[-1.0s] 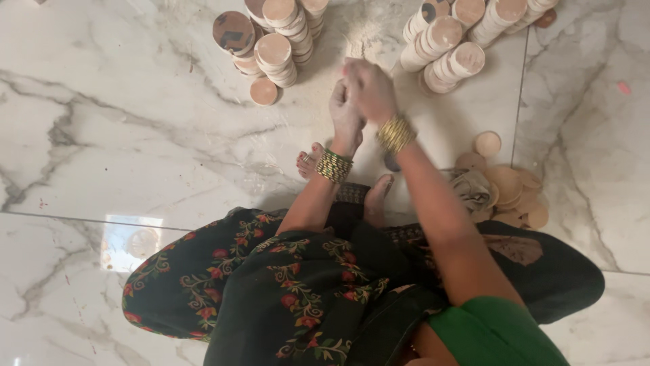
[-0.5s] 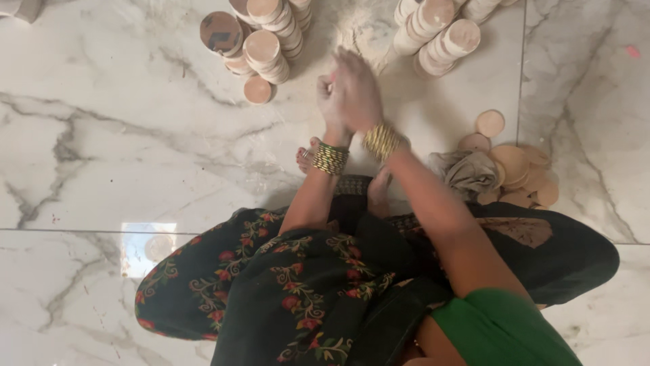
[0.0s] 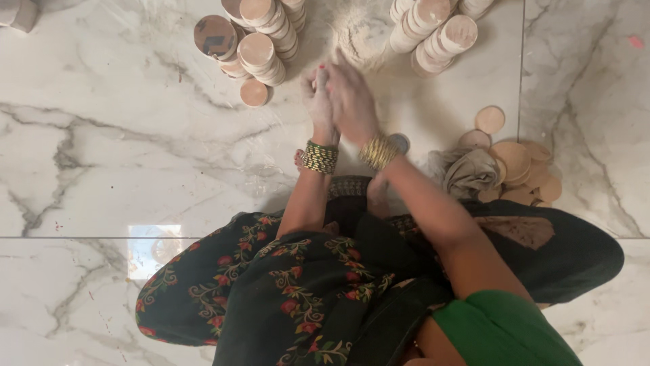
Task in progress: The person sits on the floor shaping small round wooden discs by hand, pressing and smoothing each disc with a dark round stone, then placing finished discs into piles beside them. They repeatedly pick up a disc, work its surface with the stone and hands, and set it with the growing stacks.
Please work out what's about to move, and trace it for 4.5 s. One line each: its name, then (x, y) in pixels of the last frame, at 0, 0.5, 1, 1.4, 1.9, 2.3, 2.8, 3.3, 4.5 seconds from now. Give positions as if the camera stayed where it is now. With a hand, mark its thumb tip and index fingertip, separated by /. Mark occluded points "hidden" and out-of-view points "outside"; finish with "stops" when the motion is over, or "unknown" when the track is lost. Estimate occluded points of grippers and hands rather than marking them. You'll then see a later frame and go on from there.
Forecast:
round wooden disc: (355, 71) (360, 69) (349, 77) (341, 83) (367, 65) (363, 84) (279, 110) (259, 91) (254, 94)
round wooden disc: (460, 32) (460, 32) (460, 32) (460, 32) (460, 32) (460, 32) (460, 32) (460, 32) (400, 67)
dark sandpaper piece: hidden (403, 75) (400, 75) (398, 75) (394, 75) (399, 74) (404, 72) (389, 85) (407, 71)
left hand: (323, 72)/(325, 77) (355, 68)/(351, 53) (339, 73)/(343, 69) (334, 68)/(338, 72) (353, 65)/(351, 57) (362, 72)/(368, 71) (272, 98)/(270, 96) (249, 95)/(245, 83) (282, 54)/(235, 47)
right hand: (331, 86)/(329, 57) (415, 50)/(400, 52) (335, 70)/(332, 39) (343, 88)/(347, 64) (408, 43)/(376, 46) (355, 71)/(357, 43) (419, 49)/(396, 48) (393, 56)/(375, 60) (388, 77)/(405, 48)

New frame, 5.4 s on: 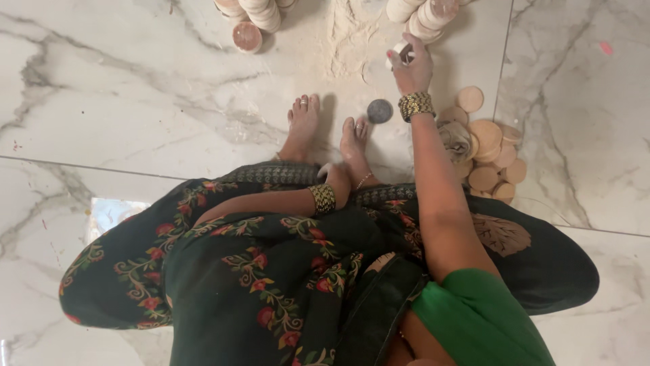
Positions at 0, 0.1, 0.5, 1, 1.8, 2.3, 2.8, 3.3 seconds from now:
round wooden disc: (399, 55) (398, 53) (379, 30) hidden hidden hidden outside outside
dark sandpaper piece: (407, 56) (407, 52) (390, 46) hidden hidden hidden hidden hidden
left hand: (350, 186)/(345, 181) (349, 186)/(343, 182) (369, 88)/(361, 90) (337, 20)/(343, 16) outside outside outside outside
right hand: (387, 48)/(404, 25) (385, 44)/(401, 22) (393, 20)/(395, 3) (339, 20)/(337, 8) outside outside outside outside

